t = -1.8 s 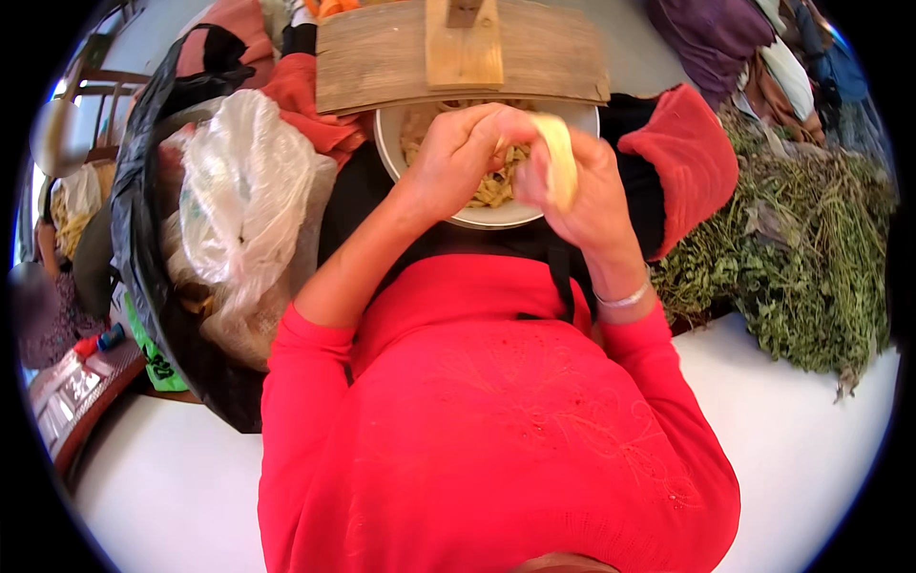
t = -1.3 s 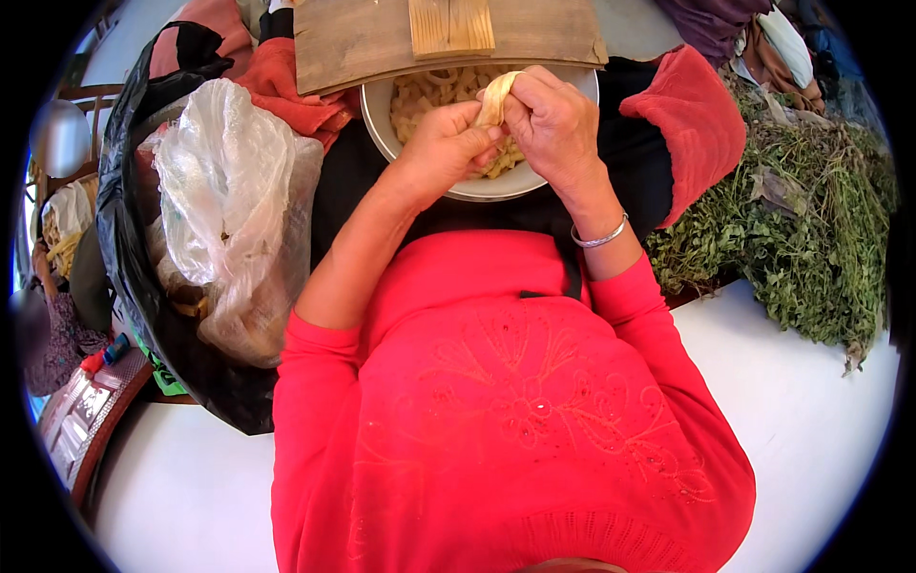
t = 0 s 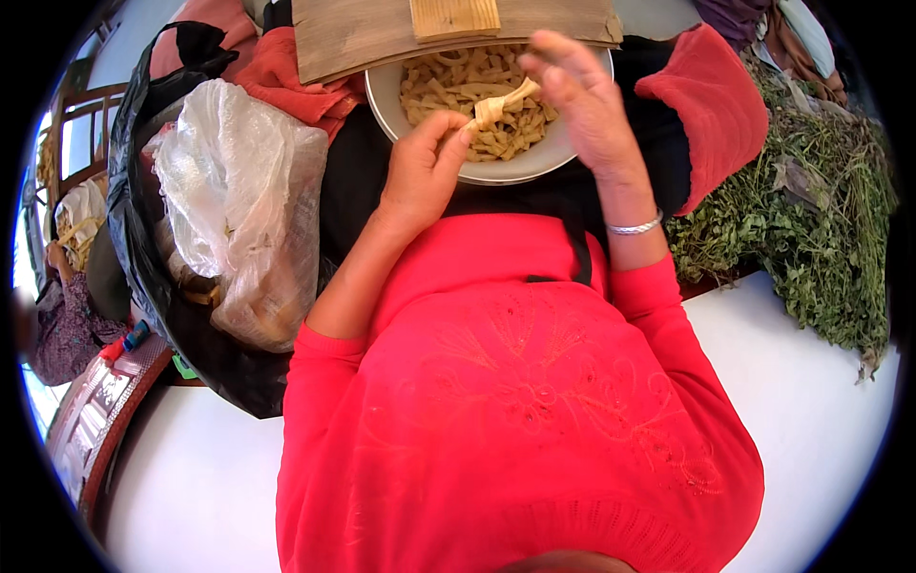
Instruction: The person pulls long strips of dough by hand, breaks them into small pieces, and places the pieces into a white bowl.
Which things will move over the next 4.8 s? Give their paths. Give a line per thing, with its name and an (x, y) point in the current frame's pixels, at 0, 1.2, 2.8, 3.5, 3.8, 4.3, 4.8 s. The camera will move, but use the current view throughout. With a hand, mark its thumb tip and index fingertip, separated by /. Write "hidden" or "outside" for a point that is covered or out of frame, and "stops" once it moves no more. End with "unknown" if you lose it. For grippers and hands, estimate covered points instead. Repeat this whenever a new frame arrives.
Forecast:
long pale yellow dough strip: (494, 109) (459, 1) (491, 118) (358, 56) (402, 204) (469, 237) (539, 142)
left hand: (466, 132)/(467, 126) outside (444, 92)/(478, 88) (299, 150)/(339, 140) (281, 144)/(320, 152) (426, 174)/(407, 143) (546, 62)/(521, 71)
right hand: (542, 73)/(533, 53) outside (496, 140)/(486, 136) (469, 181)/(485, 134) (512, 235)/(523, 220) (571, 183)/(584, 172) (541, 173)/(526, 177)

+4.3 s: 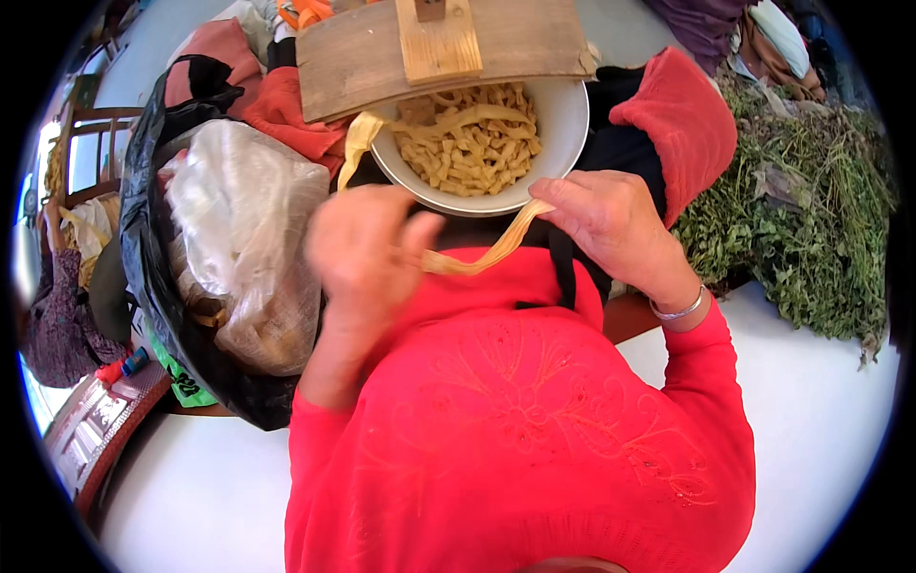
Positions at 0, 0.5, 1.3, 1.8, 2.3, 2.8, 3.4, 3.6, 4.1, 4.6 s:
long pale yellow dough strip: (458, 264) (516, 176) (515, 126) (497, 92) (486, 135) (491, 121) (437, 50) (428, 53) (356, 140) (507, 122)
left hand: (419, 208)/(401, 181) (518, 104)/(498, 113) (490, 135)/(502, 113) (491, 91)/(485, 93) (453, 144)/(449, 136) (457, 123)/(457, 122) (406, 52)/(415, 57) (407, 45)/(412, 51) (438, 76)/(439, 81) (480, 92)/(504, 99)
right hand: (548, 211)/(558, 200) (520, 204)/(507, 209) (505, 117)/(491, 130) (499, 106)/(493, 96) (525, 111)/(520, 101) (520, 98)/(507, 83) (476, 37)/(472, 43) (462, 46)/(460, 50) (434, 75)/(446, 71) (490, 109)/(465, 131)

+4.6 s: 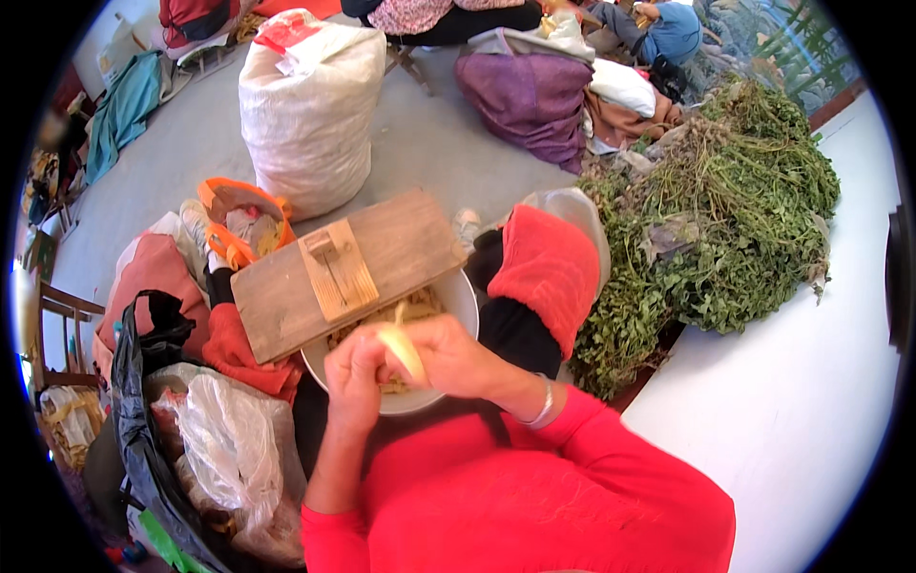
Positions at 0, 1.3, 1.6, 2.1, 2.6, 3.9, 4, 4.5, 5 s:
long pale yellow dough strip: (402, 351) (384, 329) (389, 331) (379, 350) (346, 291) (392, 301) (391, 306) (389, 343) (402, 343)
left hand: (376, 335)/(396, 330) (381, 328)/(377, 321) (379, 346)/(392, 348) (381, 349)/(375, 345) (327, 303)/(331, 300) (401, 332)/(408, 310) (398, 329)/(406, 315) (397, 360)/(402, 363) (390, 356)/(392, 339)
right hand: (386, 348)/(376, 367) (387, 336)/(383, 335) (390, 320)/(385, 313) (382, 343)/(378, 342) (368, 278)/(364, 278) (380, 303)/(368, 291) (382, 304)/(375, 286) (392, 332)/(385, 331) (395, 341)/(393, 360)

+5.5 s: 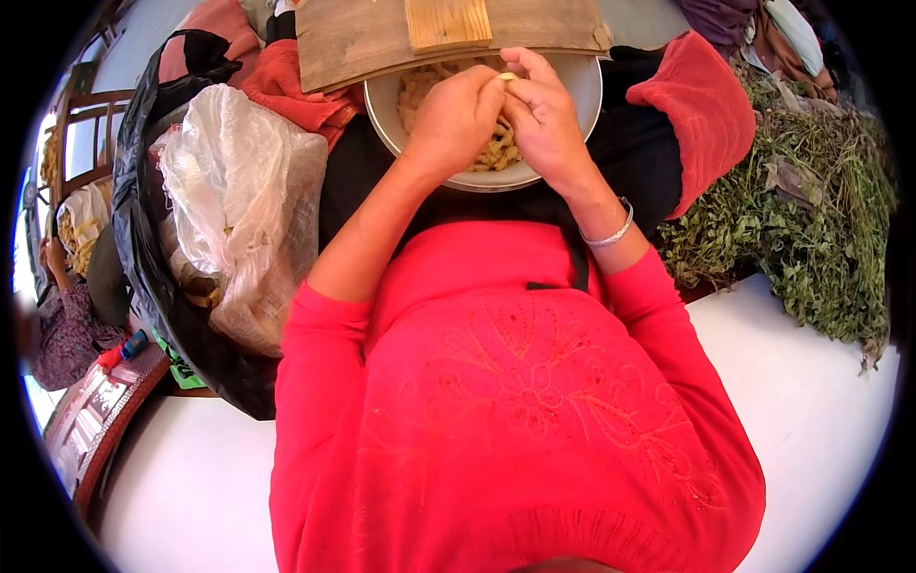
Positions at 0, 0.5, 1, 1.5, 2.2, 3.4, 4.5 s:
long pale yellow dough strip: (505, 79) (481, 118) (495, 117) (451, 12) (473, 130) (518, 137) (491, 116)
left hand: (502, 83)/(500, 85) (459, 122)/(461, 125) (466, 106)/(462, 113) (415, 14)/(426, 14) (469, 55)/(483, 69) (499, 148)/(503, 135) (468, 131)/(462, 124)
right hand: (499, 95)/(494, 89) (547, 41)/(539, 27) (533, 124)/(554, 121) (508, 14)/(528, 27) (471, 65)/(489, 37) (505, 136)/(511, 144) (508, 119)/(515, 124)

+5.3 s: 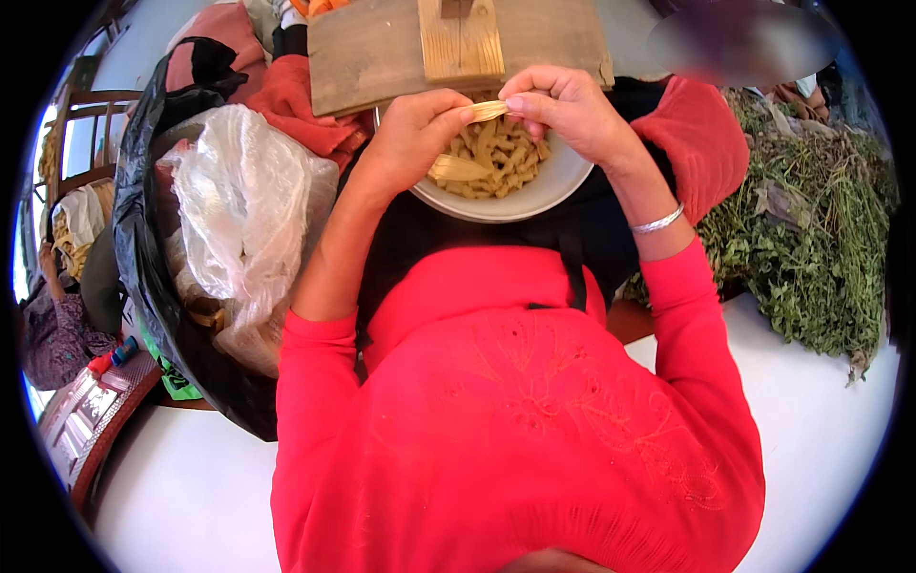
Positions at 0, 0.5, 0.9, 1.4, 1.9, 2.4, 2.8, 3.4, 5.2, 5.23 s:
long pale yellow dough strip: (484, 112) (455, 51) (466, 147) (460, 168) (473, 151) (483, 192) (534, 254) (520, 97) (504, 106) (500, 100)
left hand: (465, 112)/(470, 118) (433, 35)/(432, 38) (461, 148)/(477, 140) (453, 173)/(468, 172) (472, 152)/(474, 163) (490, 163)/(497, 171) (551, 163)/(522, 175) (527, 130)/(536, 128) (489, 110)/(488, 122) (482, 105)/(483, 115)
right hand: (510, 101)/(503, 105) (487, 44)/(491, 43) (512, 145)/(517, 145) (477, 110)/(472, 95) (480, 166)/(472, 144) (468, 153)/(474, 132) (536, 271)/(536, 275) (516, 92)/(513, 73) (524, 96)/(516, 96) (519, 90)/(511, 91)

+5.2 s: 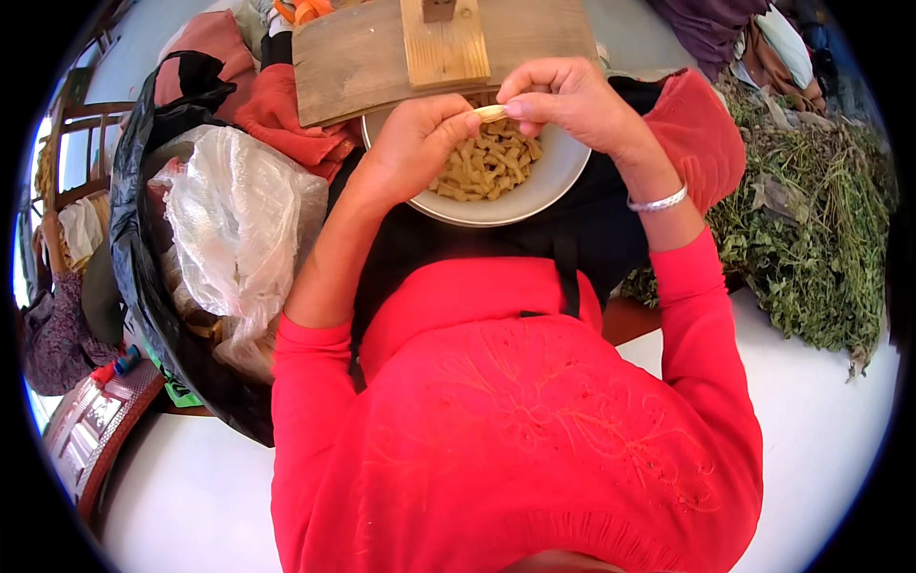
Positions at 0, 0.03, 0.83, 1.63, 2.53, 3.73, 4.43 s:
long pale yellow dough strip: (490, 113) (485, 107) (444, 83) (556, 134) (501, 159) (498, 142) (455, 69)
left hand: (474, 118)/(474, 129) (467, 113)/(468, 122) (425, 80)/(425, 84) (530, 171)/(549, 157) (489, 169)/(500, 137) (468, 167)/(468, 160) (424, 71)/(430, 71)
right hand: (509, 103)/(501, 102) (503, 97)/(496, 97) (468, 76)/(476, 70) (538, 139)/(508, 113) (497, 149)/(475, 154) (538, 118)/(527, 100) (490, 61)/(484, 62)

